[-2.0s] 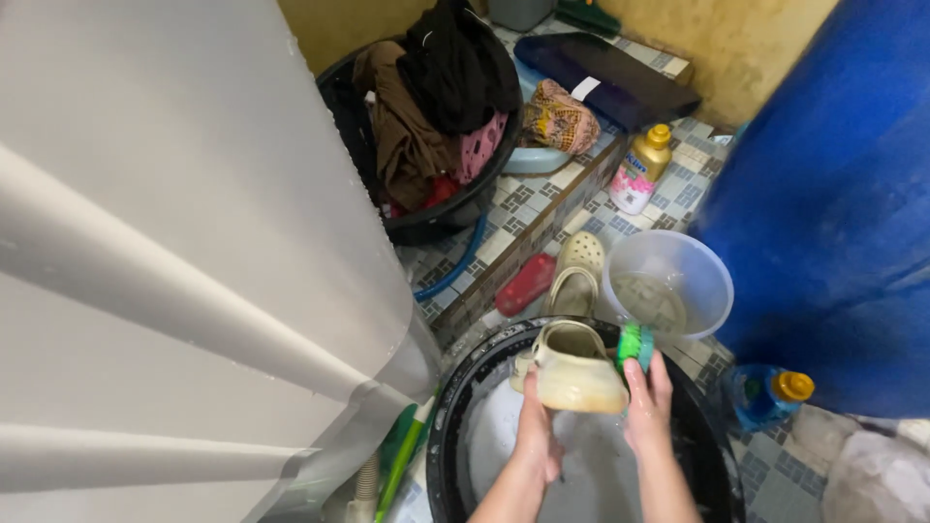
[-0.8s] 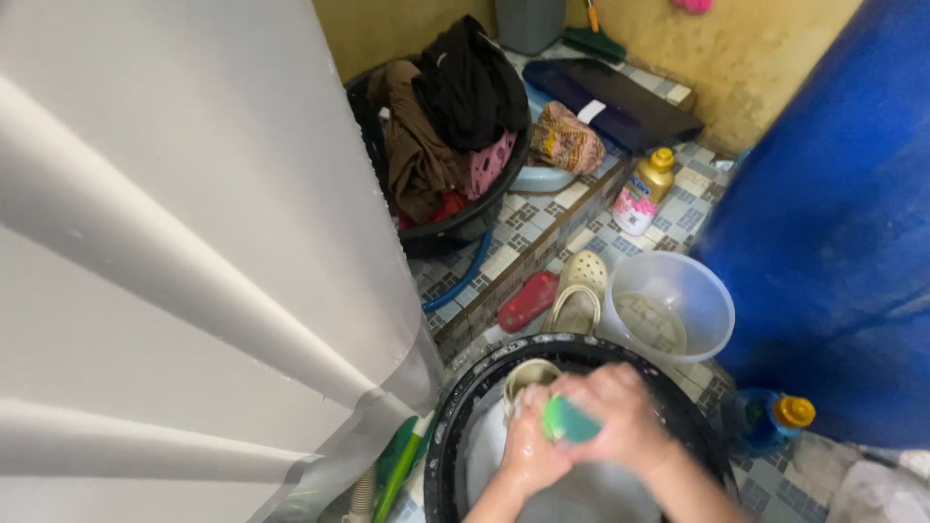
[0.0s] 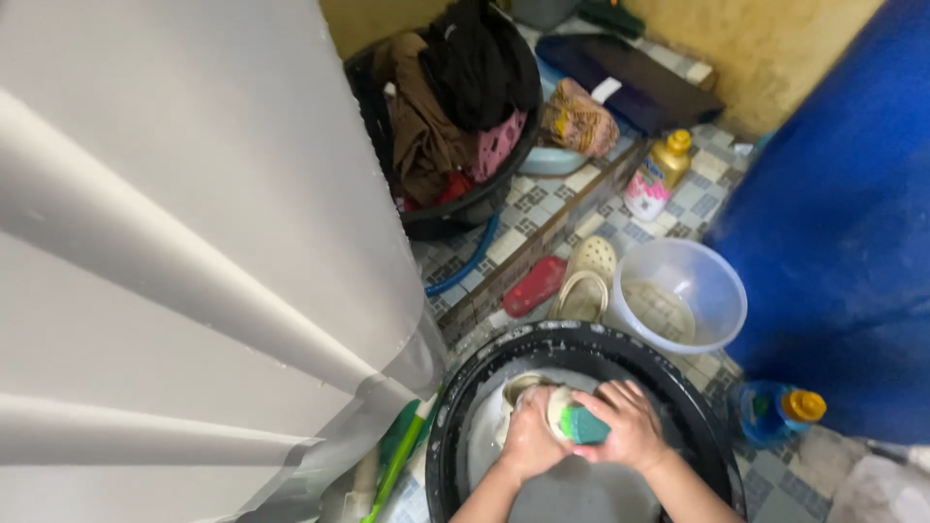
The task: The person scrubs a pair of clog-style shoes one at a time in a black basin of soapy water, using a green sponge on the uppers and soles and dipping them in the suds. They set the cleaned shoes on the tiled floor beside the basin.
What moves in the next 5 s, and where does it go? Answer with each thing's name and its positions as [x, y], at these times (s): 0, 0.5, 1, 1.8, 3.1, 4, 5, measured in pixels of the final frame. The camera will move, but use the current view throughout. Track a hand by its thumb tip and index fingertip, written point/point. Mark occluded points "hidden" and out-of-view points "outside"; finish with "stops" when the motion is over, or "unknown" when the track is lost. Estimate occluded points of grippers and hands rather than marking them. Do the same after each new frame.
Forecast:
cream clog shoe: [549, 407] [538, 400] [545, 398] [523, 397] [543, 401] [530, 387] [543, 407]
green scrub brush: [584, 424] [546, 444] [580, 414] [554, 408] [498, 419] [510, 414] [598, 407]
left hand: [571, 423]/[563, 382] [571, 427]/[561, 388] [559, 430]/[547, 386] [522, 428]/[523, 379] [512, 426]/[517, 398] [500, 412]/[500, 384] [500, 434]/[511, 397]
right hand: [567, 447]/[571, 393] [544, 459]/[546, 405] [558, 443]/[567, 397] [541, 420]/[553, 391] [493, 424]/[511, 393] [501, 422]/[516, 402] [590, 381]/[607, 380]

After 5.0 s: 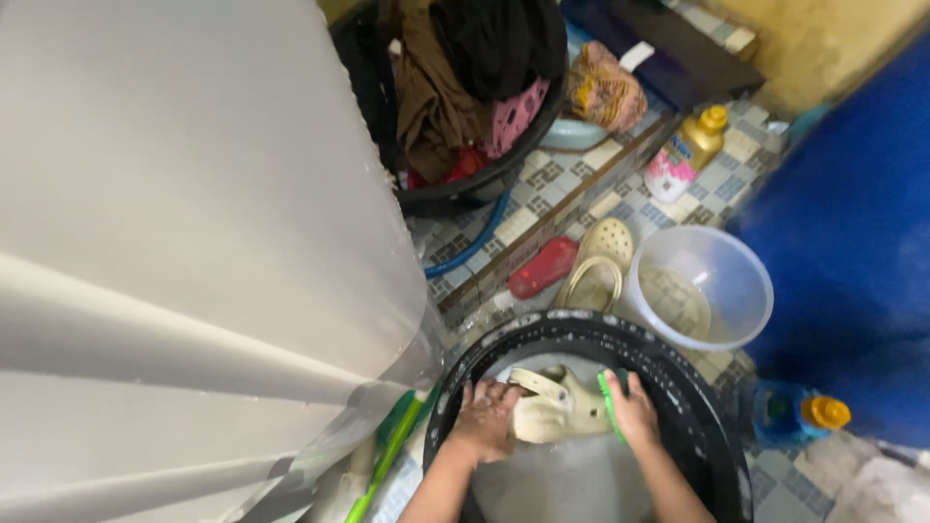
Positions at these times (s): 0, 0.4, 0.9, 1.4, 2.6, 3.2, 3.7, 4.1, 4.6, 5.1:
cream clog shoe: [555, 407] [526, 421] [539, 414] [566, 331] [546, 322] [556, 333] [557, 343] [547, 431] [539, 409] [544, 413]
green scrub brush: [610, 404] [565, 397] [566, 408] [534, 430] [585, 386] [565, 350] [630, 337] [541, 397] [554, 414] [598, 407]
left hand: [508, 433]/[522, 395] [561, 434]/[521, 391] [537, 401]/[569, 401] [536, 372]/[575, 375] [548, 354]/[541, 327] [541, 381]/[548, 374] [518, 352]/[488, 322] [533, 411]/[547, 386] [532, 411]/[547, 386] [494, 407]/[508, 383]
right hand: [604, 377]/[622, 376] [552, 403]/[573, 379] [559, 387]/[563, 371] [528, 450]/[554, 398] [587, 353]/[575, 348] [549, 366]/[577, 317] [615, 321]/[640, 292] [527, 420]/[547, 365] [535, 418]/[563, 386] [587, 409]/[607, 385]

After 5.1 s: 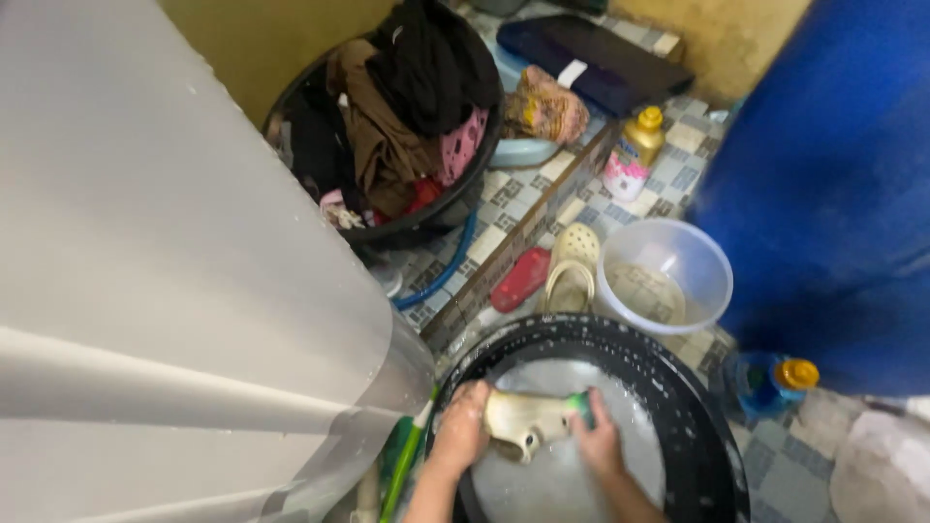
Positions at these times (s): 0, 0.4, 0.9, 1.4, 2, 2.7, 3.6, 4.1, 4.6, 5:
cream clog shoe: [526, 420] [514, 421] [552, 431] [530, 411] [533, 414] [529, 418] [548, 420] [543, 430] [535, 392] [525, 424]
green scrub brush: [581, 408] [552, 401] [633, 417] [570, 419] [557, 400] [536, 380] [612, 440] [580, 439] [526, 408] [543, 408]
left hand: [478, 422]/[487, 396] [481, 425]/[488, 389] [515, 437]/[469, 415] [543, 425]/[511, 429] [520, 403]/[537, 399] [537, 431]/[543, 418] [541, 426]/[543, 421] [549, 402]/[514, 392] [544, 412]/[518, 366] [540, 419]/[523, 382]
right hand: [571, 411]/[586, 385] [537, 402]/[564, 370] [611, 409]/[641, 417] [570, 432]/[592, 416] [543, 415]/[551, 385] [520, 412]/[526, 372] [600, 419]/[623, 400] [579, 417]/[570, 418] [532, 401]/[548, 370] [535, 442]/[526, 391]

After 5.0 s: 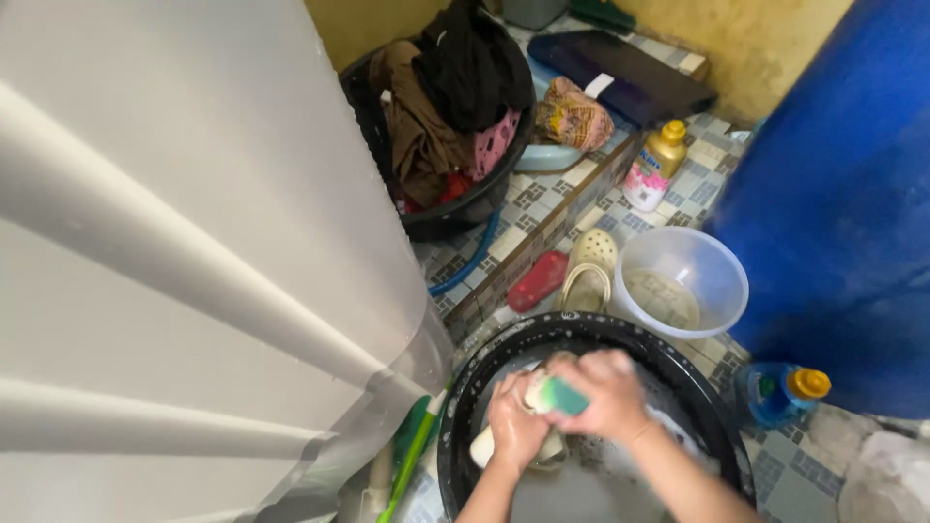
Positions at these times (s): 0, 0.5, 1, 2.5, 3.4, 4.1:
cream clog shoe: [541, 413] [536, 434] [550, 441] [549, 403] [556, 417] [548, 389]
green scrub brush: [561, 397] [529, 437] [531, 430] [533, 422] [620, 389] [627, 390]
left hand: [555, 409]/[541, 373] [556, 411]/[550, 389] [573, 416]/[566, 383] [553, 400]/[552, 366] [551, 424]/[539, 368] [518, 408]/[519, 353]
right hand: [550, 429]/[546, 379] [537, 443]/[532, 397] [524, 451]/[522, 393] [533, 430]/[543, 379] [614, 370]/[613, 350] [607, 393]/[627, 368]

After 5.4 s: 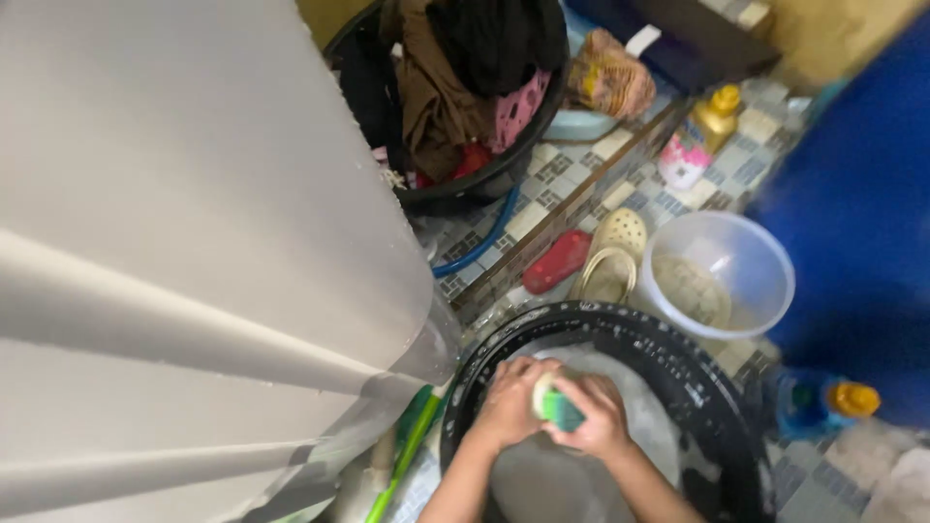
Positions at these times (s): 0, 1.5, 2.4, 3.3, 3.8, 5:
cream clog shoe: [549, 395] [567, 429] [546, 402] [544, 406] [546, 395] [555, 381]
green scrub brush: [561, 410] [585, 408] [564, 414] [602, 416] [597, 450] [554, 418]
left hand: [549, 425]/[557, 366] [574, 447]/[577, 391] [548, 419]/[548, 373] [519, 407]/[527, 373] [528, 401]/[508, 345] [612, 408]/[589, 362]
right hand: [542, 427]/[552, 381] [571, 414]/[578, 362] [548, 438]/[556, 397] [584, 409]/[595, 389] [587, 414]/[609, 405] [552, 438]/[550, 374]

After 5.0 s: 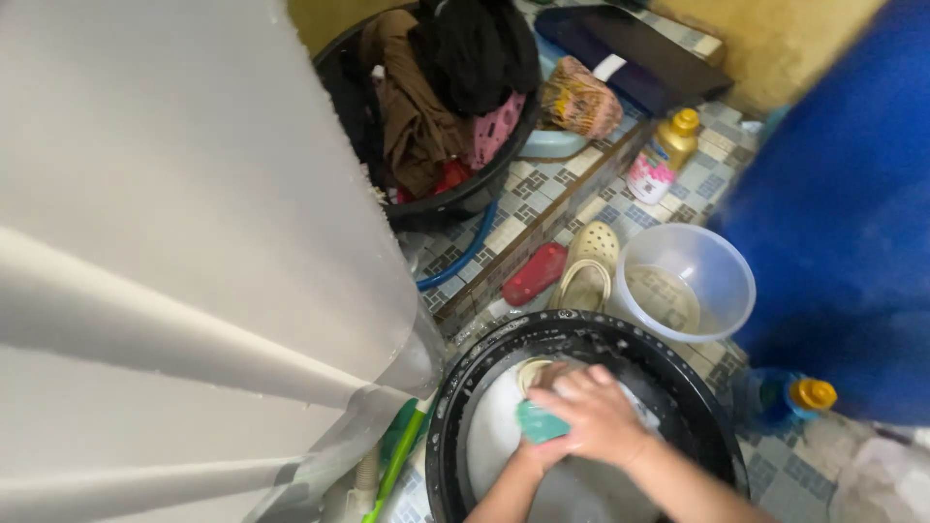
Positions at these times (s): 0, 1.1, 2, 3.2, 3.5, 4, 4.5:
cream clog shoe: [541, 386] [527, 400] [522, 387] [526, 393] [526, 408] [522, 401] [529, 405]
green scrub brush: [541, 421] [490, 422] [495, 412] [501, 402] [559, 390] [556, 397] [599, 408]
left hand: [596, 411]/[573, 367] [525, 425]/[523, 391] [479, 428]/[496, 380] [521, 417]/[502, 374] [514, 435]/[503, 376] [520, 431]/[494, 376] [496, 394]/[476, 389]
right hand: [539, 442]/[536, 378] [483, 449]/[501, 392] [495, 420]/[519, 379] [497, 426]/[524, 379] [552, 388]/[567, 361] [556, 389]/[571, 378] [593, 394]/[615, 399]

